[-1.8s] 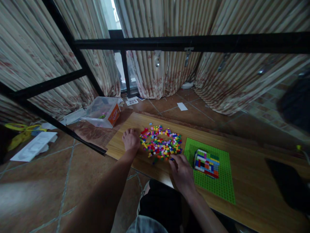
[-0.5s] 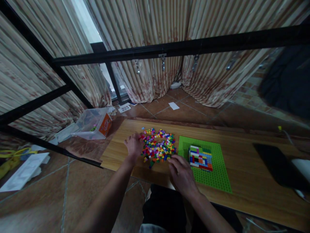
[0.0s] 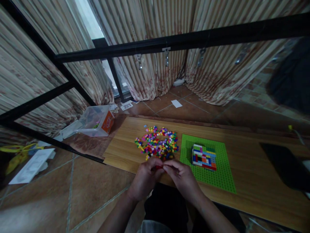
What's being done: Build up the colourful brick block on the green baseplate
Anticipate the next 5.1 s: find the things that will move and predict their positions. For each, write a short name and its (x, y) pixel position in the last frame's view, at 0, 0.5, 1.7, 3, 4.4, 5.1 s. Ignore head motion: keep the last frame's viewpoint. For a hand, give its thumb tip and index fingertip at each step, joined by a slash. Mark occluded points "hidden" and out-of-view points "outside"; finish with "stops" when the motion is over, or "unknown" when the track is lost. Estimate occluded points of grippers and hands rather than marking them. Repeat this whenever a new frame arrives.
long red brick: (159, 167) (156, 169) (157, 162) (154, 162) stops
small lilac brick: hidden hidden hidden hidden (159, 140) (226, 172)
left hand: (165, 171)/(165, 171) (155, 170)/(157, 167) (154, 163)/(155, 161) (152, 165)/(155, 163) (153, 163)/(154, 161) (153, 160)/(153, 158)
right hand: (165, 167)/(161, 168) (171, 154)/(169, 154) (167, 132)/(162, 130) (146, 127)/(146, 124) (158, 140)/(155, 140) (223, 174)/(220, 168)

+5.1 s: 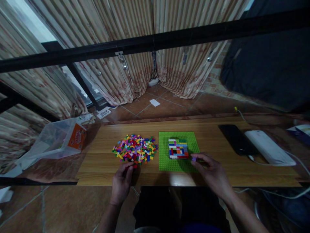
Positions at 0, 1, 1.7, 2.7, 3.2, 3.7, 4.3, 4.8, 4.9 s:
long red brick: (135, 166) (136, 165) (136, 164) (147, 171) (192, 164) (193, 153) (182, 150) (183, 153) (184, 154)
small lilac brick: (194, 159) (179, 151) hidden (179, 148) hidden hidden hidden hidden hidden
left hand: (132, 167)/(133, 165) (133, 167)/(134, 165) (133, 168)/(134, 165) (145, 172)/(145, 167) (173, 160)/(172, 153) (178, 145)/(171, 138) (178, 146)/(173, 139) (182, 146)/(173, 139) (182, 147)/(173, 139)
right hand: (193, 161)/(191, 156) (180, 149)/(177, 147) (179, 144)/(183, 138) (190, 152)/(190, 144) (194, 166)/(190, 161) (196, 157)/(193, 154) (181, 153)/(183, 156) (180, 157)/(181, 153) (181, 157)/(181, 153)

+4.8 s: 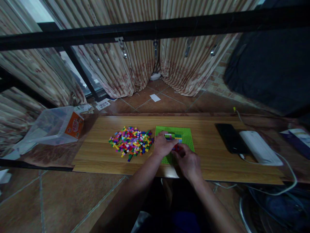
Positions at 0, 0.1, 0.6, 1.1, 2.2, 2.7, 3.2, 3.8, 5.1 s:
left hand: (177, 141)/(169, 134) (176, 142)/(169, 134) (176, 142)/(170, 135) (168, 138)/(163, 133) (169, 153)/(168, 143) (168, 159)/(168, 147) (124, 163)/(124, 157) (128, 162)/(130, 155) (130, 159)/(129, 154)
right hand: (173, 151)/(176, 147) (174, 151)/(176, 147) (177, 149)/(176, 147) (190, 155)/(188, 152) (178, 147)/(181, 146) (188, 149)/(186, 146) (150, 155)/(147, 153) (135, 144)/(133, 144) (178, 143)/(176, 142)

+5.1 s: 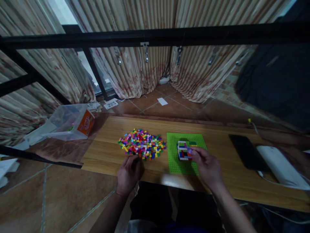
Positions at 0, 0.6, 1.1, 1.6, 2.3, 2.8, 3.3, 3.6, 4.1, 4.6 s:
small purple brick: (189, 151) (197, 152) (195, 150) (195, 150) (194, 149) (195, 150) hidden hidden hidden hidden
right hand: (192, 152)/(189, 150) (200, 150)/(196, 149) (197, 149)/(195, 149) (197, 150)/(196, 148) (196, 151)/(194, 149) (201, 147)/(199, 145) (192, 145)/(194, 142) (191, 145)/(193, 142) (163, 159)/(161, 155) (152, 159)/(151, 157)

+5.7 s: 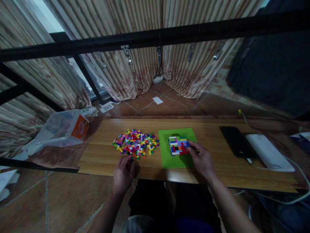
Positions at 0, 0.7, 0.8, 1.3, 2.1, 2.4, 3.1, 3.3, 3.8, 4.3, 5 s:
small green brick: hidden hidden hidden hidden hidden hidden hidden hidden (164, 172) (175, 177) (185, 140)
small yellow brick: hidden hidden hidden hidden hidden (149, 154) (150, 157) (149, 162) (161, 173) (172, 181) (158, 164)
left hand: (133, 162)/(132, 157) (134, 162)/(133, 157) (134, 162)/(133, 157) (134, 162)/(133, 157) (132, 163)/(133, 159) (132, 163)/(133, 158) (132, 165)/(132, 159) (144, 169)/(144, 161) (165, 175)/(164, 173) (175, 183)/(175, 186) (159, 166)/(159, 168)
right hand: (188, 148)/(186, 142) (189, 147)/(186, 143) (189, 147)/(186, 144) (189, 148)/(187, 144) (158, 171)/(154, 170) (155, 159)/(152, 156) (152, 158)/(149, 157) (152, 164)/(148, 163) (165, 176)/(166, 172) (176, 180)/(174, 184) (187, 146)/(184, 151)

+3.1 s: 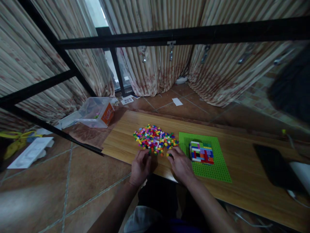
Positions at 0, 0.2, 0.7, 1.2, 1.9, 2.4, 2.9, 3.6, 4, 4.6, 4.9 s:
small green brick: hidden hidden (186, 174) (198, 182) (211, 148) (210, 149) (207, 145) hidden hidden hidden hidden
small yellow brick: (168, 155) (168, 159) (183, 174) (193, 185) (176, 164) (177, 165) (177, 165) (177, 166) (164, 159) (161, 156) (163, 160)
left hand: (150, 158)/(151, 152) (163, 165)/(163, 158) (187, 177)/(184, 175) (196, 188)/(194, 191) (177, 166)/(176, 168) (176, 166)/(176, 168) (177, 166)/(176, 169) (177, 169)/(177, 169) (164, 162)/(166, 163) (161, 159)/(162, 159) (160, 160)/(163, 159)
right hand: (170, 156)/(167, 155) (171, 162)/(166, 161) (188, 178)/(187, 174) (200, 185)/(194, 189) (213, 155)/(207, 158) (212, 154)/(210, 157) (210, 151)/(210, 148) (208, 152)/(209, 149) (195, 153)/(193, 149) (169, 149)/(165, 147) (169, 155)/(165, 156)

